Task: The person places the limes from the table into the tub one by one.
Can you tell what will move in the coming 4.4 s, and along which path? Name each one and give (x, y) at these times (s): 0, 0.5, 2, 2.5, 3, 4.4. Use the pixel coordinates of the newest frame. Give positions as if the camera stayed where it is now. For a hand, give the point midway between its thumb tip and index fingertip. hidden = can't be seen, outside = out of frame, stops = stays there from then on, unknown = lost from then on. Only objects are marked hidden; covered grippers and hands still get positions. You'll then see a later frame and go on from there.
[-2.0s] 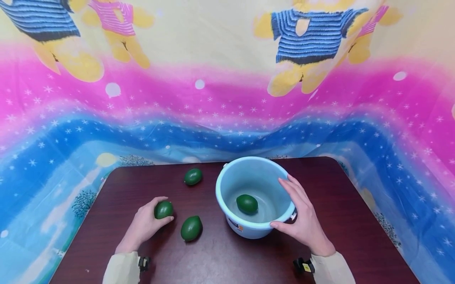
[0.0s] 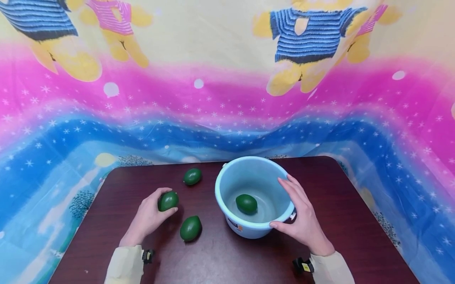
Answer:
green lime: (168, 201) (171, 199) (175, 189) (179, 187) (183, 186) (188, 181)
left hand: (175, 200) (178, 198) (183, 188) (187, 186) (191, 184) (197, 179)

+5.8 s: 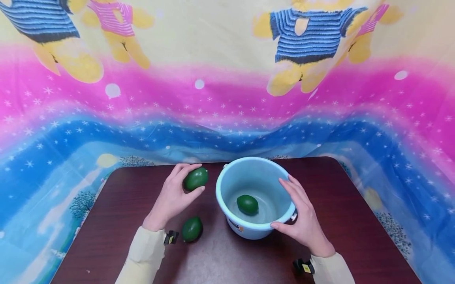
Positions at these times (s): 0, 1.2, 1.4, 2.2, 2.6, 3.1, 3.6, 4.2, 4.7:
green lime: (196, 179) (202, 177) (204, 178) (208, 178) (209, 178) (211, 176) (213, 176) (217, 176) (220, 177)
left hand: (205, 177) (211, 176) (212, 176) (217, 177) (218, 177) (220, 176) (222, 175) (226, 175) (228, 176)

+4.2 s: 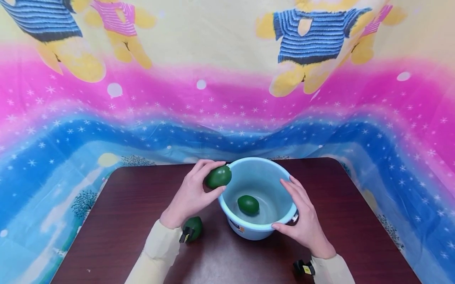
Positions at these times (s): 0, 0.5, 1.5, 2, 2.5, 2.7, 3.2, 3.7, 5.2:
green lime: (218, 177) (221, 178) (228, 178) (231, 179) (236, 181) (237, 182) (245, 187) (249, 194) (254, 202)
left hand: (227, 177) (229, 177) (239, 180) (242, 181) (247, 183) (249, 184) (255, 189) (260, 196) (262, 204)

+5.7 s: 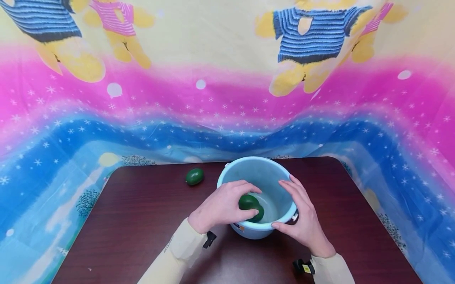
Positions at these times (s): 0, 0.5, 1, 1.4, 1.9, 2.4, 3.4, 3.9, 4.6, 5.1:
left hand: (262, 204) (260, 199) (250, 186) (237, 176) (221, 169) (209, 166) (199, 168) (197, 169) stops

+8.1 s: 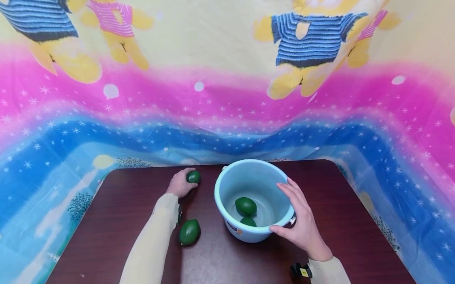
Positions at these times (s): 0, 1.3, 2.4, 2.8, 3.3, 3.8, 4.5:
green lime: (193, 177) (192, 173) (190, 173) (188, 172) (189, 171) stops
left hand: (197, 176) (198, 171) (195, 171) (194, 170) (196, 169) stops

